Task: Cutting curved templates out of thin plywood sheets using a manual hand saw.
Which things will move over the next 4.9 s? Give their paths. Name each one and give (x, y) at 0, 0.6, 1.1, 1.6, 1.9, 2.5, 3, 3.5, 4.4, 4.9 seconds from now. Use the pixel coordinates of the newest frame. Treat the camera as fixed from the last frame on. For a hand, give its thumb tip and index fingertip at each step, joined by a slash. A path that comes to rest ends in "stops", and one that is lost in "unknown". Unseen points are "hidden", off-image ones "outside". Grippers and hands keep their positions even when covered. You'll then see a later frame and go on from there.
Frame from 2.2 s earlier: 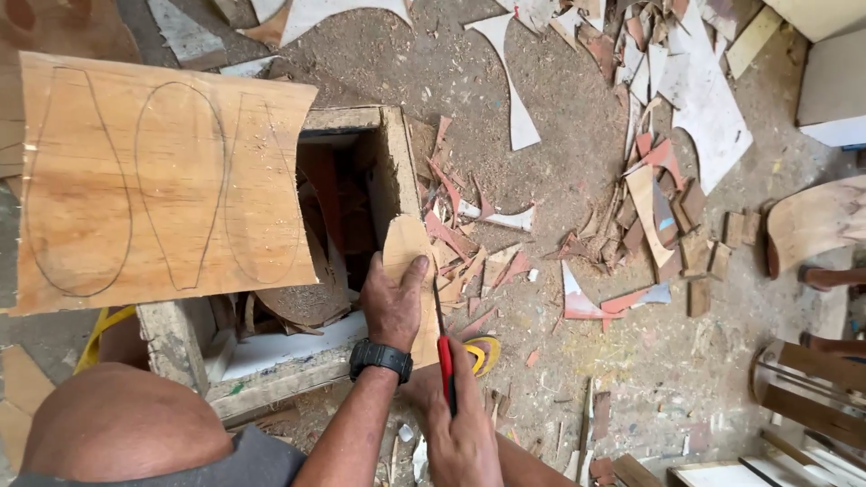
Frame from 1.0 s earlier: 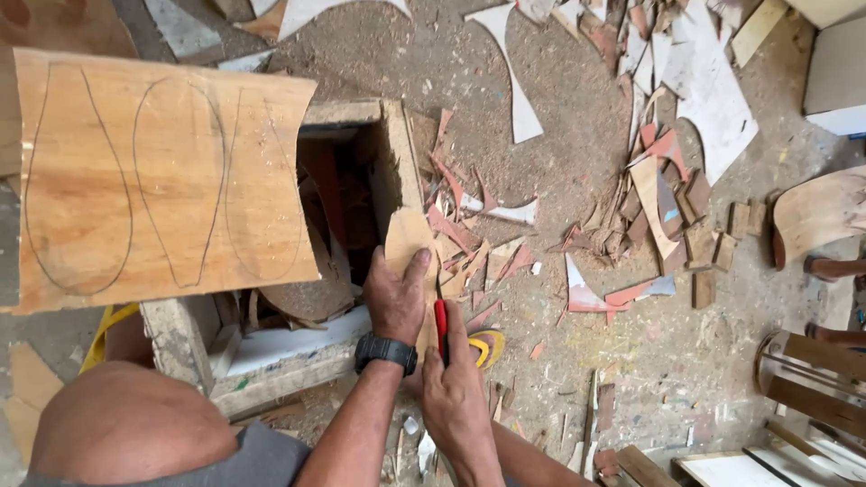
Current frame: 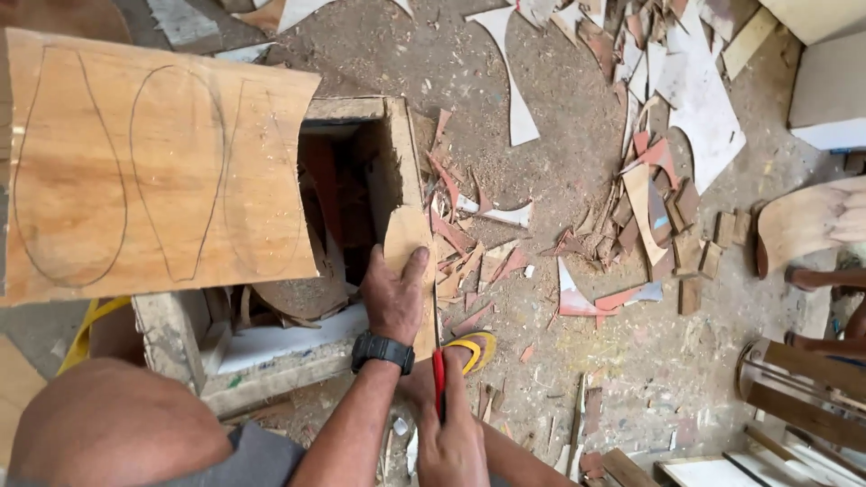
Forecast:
red-handled hand saw: (437, 357) (444, 319) (448, 325) (439, 318) (441, 319) (440, 317) (456, 386) (446, 327) (446, 319) (443, 332)
left hand: (422, 245)/(389, 241) (420, 244)/(396, 266) (427, 246)/(407, 251) (425, 248)/(406, 251) (426, 247)/(406, 252) (434, 300)/(419, 289) (431, 297)/(423, 283) (432, 299)/(426, 287) (433, 289)/(415, 286) (430, 288)/(422, 279)
right hand: (433, 392)/(455, 340) (437, 357)/(452, 314) (442, 378)/(458, 323) (432, 356)/(446, 308) (437, 355)/(449, 308) (433, 356)/(451, 308) (451, 427)/(467, 378) (440, 379)/(458, 324) (440, 365)/(457, 312) (437, 379)/(456, 327)

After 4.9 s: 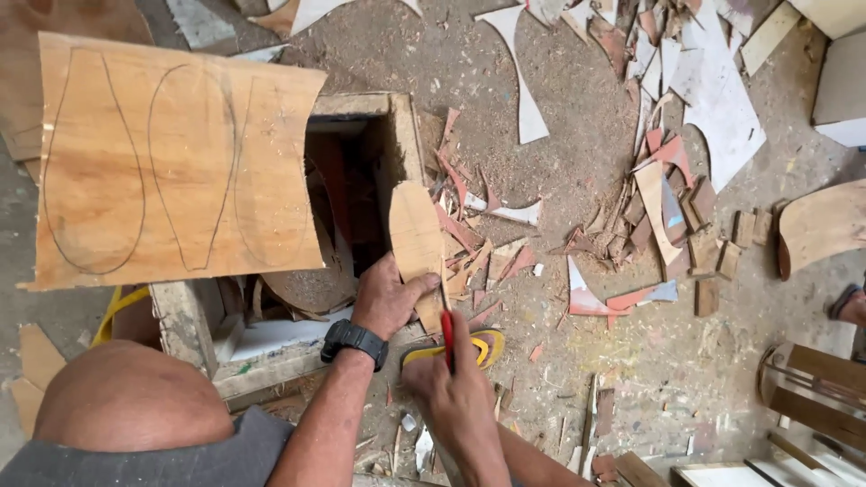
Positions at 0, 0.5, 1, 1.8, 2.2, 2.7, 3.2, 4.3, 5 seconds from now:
red-handled hand saw: (447, 321) (443, 310) (448, 309) (445, 309) (468, 401) (454, 338) (451, 337) (460, 376) (455, 359)
left hand: (434, 278)/(426, 269) (435, 290)/(425, 285) (437, 290)/(421, 290) (430, 281)/(411, 294) (428, 278)/(402, 292) (429, 283)/(413, 287) (428, 277)/(408, 291) (430, 278)/(401, 294) (430, 275)/(401, 292)
right hand: (440, 366)/(459, 316) (436, 350)/(456, 300) (441, 340)/(456, 299) (442, 348)/(460, 304) (464, 444)/(483, 396) (448, 389)/(465, 337) (444, 378)/(462, 326) (457, 424)/(473, 368) (451, 400)/(470, 350)

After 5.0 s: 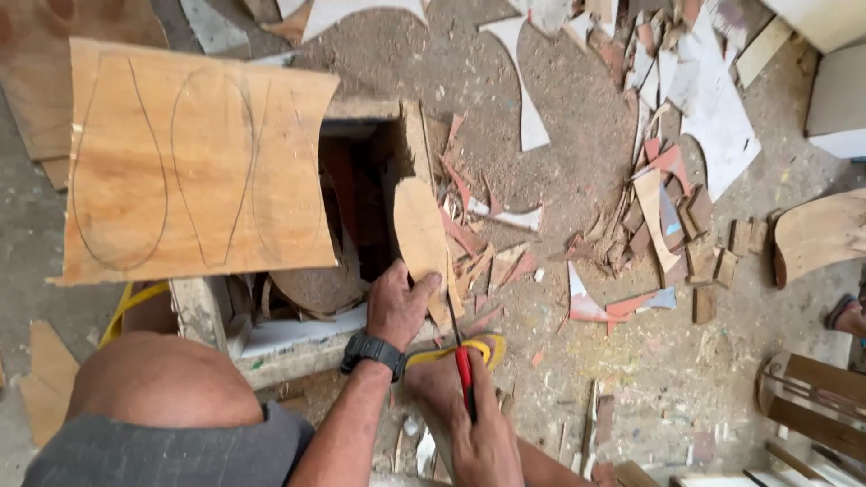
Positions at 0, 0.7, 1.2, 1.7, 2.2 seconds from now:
red-handled hand saw: (461, 354) (453, 334) (466, 388) (459, 359) (455, 329)
left hand: (437, 273)/(408, 289) (436, 271)/(415, 283) (438, 267)/(425, 274) (437, 269)/(409, 283) (436, 268)/(409, 273)
right hand: (457, 394)/(476, 346) (445, 373)/(467, 325) (462, 423)/(483, 375) (452, 398)/(473, 353) (448, 360)/(465, 318)

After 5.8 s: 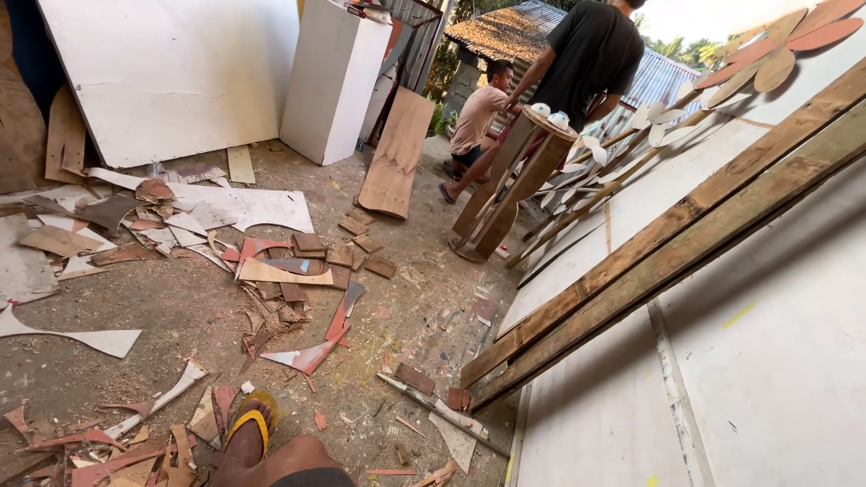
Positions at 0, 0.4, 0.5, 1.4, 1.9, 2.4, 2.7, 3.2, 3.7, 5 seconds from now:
red-handled hand saw: hidden (167, 480) (166, 480) outside outside outside outside outside outside outside
right hand: (238, 484)/(294, 338) outside/(191, 425) outside/(183, 465) outside outside outside outside outside outside outside

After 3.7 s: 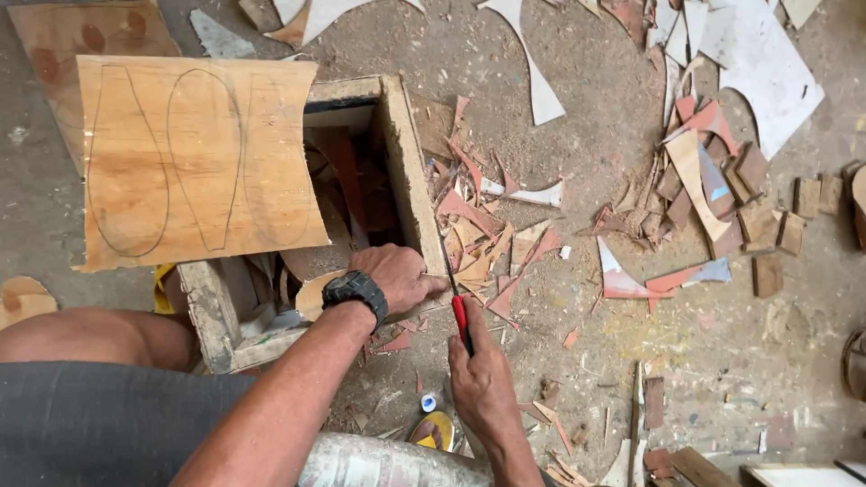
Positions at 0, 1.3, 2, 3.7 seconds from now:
red-handled hand saw: (457, 306) (464, 325) (459, 331) outside
small petal-shaped plywood piece: (313, 295) (300, 295) (303, 296) outside
left hand: (449, 285)/(402, 298) (448, 285)/(402, 296) (446, 287)/(405, 293) outside
right hand: (453, 341)/(468, 300) (466, 366)/(481, 320) (458, 367)/(470, 318) outside

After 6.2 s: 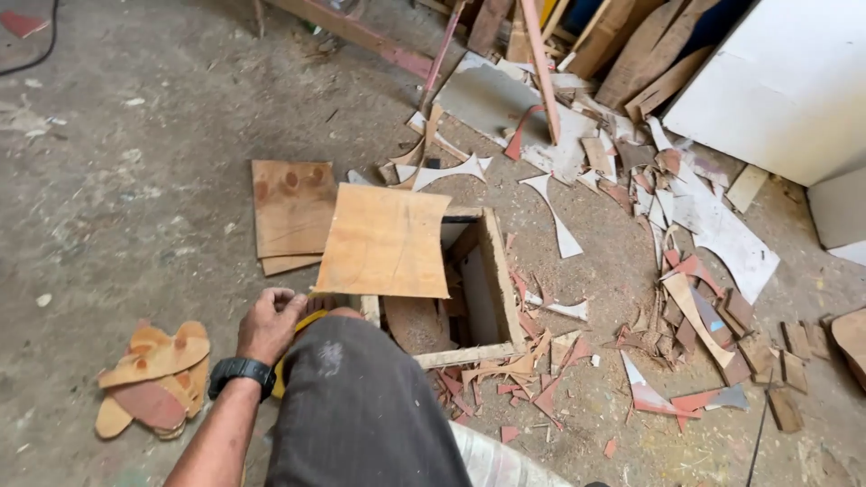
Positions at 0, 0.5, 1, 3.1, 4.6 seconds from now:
red-handled hand saw: hidden hidden outside outside (561, 322)
plywood sheet with drawn petal outlines: (384, 243) (389, 236) (464, 220) (486, 311) (484, 308)
left hand: (304, 297)/(290, 298) (347, 258)/(321, 251) (403, 217)/(402, 229) (513, 293)/(510, 264) (498, 273)/(488, 260)

